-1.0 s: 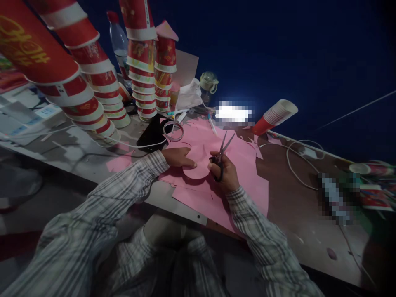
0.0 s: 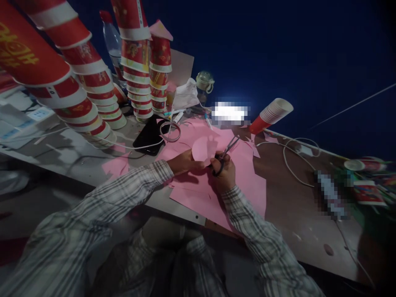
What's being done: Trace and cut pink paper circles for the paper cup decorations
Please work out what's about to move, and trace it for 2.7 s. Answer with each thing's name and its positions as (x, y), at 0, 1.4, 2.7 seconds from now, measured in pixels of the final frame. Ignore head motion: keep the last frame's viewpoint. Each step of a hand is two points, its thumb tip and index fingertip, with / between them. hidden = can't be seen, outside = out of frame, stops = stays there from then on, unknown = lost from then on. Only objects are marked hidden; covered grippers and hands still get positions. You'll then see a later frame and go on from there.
black-handled scissors: (223, 155) (210, 157) (209, 156)
left hand: (208, 164)/(210, 155) (198, 149)/(191, 156) (197, 148)/(190, 153)
right hand: (212, 158)/(214, 154) (199, 162)/(201, 162) (200, 161)/(200, 162)

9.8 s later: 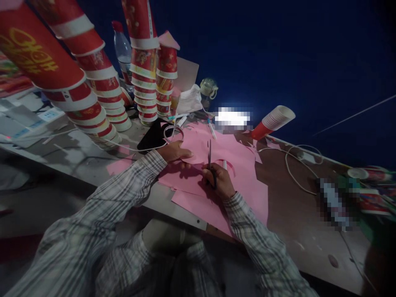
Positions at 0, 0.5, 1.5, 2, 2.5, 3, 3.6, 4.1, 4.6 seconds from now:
black-handled scissors: (209, 163) (209, 162) (214, 160) (210, 162) (220, 158) (227, 156) (233, 158) (227, 157) (232, 158)
pink paper circle: (195, 150) (195, 150) (194, 147) (196, 148) (199, 154) (201, 161) (197, 151) (197, 148) hidden
right hand: (200, 169)/(203, 171) (200, 169)/(203, 171) (205, 166)/(207, 169) (201, 169)/(203, 170) (210, 162)/(210, 161) (213, 163)/(219, 156) (224, 157)/(225, 158) (219, 158)/(219, 162) (222, 158)/(224, 160)

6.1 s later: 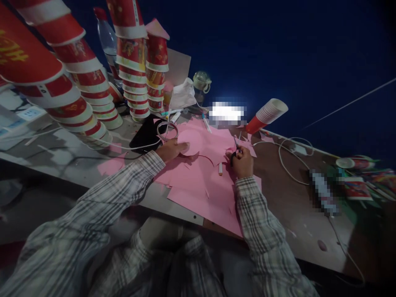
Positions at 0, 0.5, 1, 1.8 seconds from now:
black-handled scissors: (236, 149) (232, 147) (227, 145) (226, 143)
pink paper circle: (189, 144) (190, 144) (190, 145) (200, 156)
left hand: (192, 144)/(192, 149) (192, 144)/(190, 148) (192, 145)/(189, 150) (204, 158)/(197, 165)

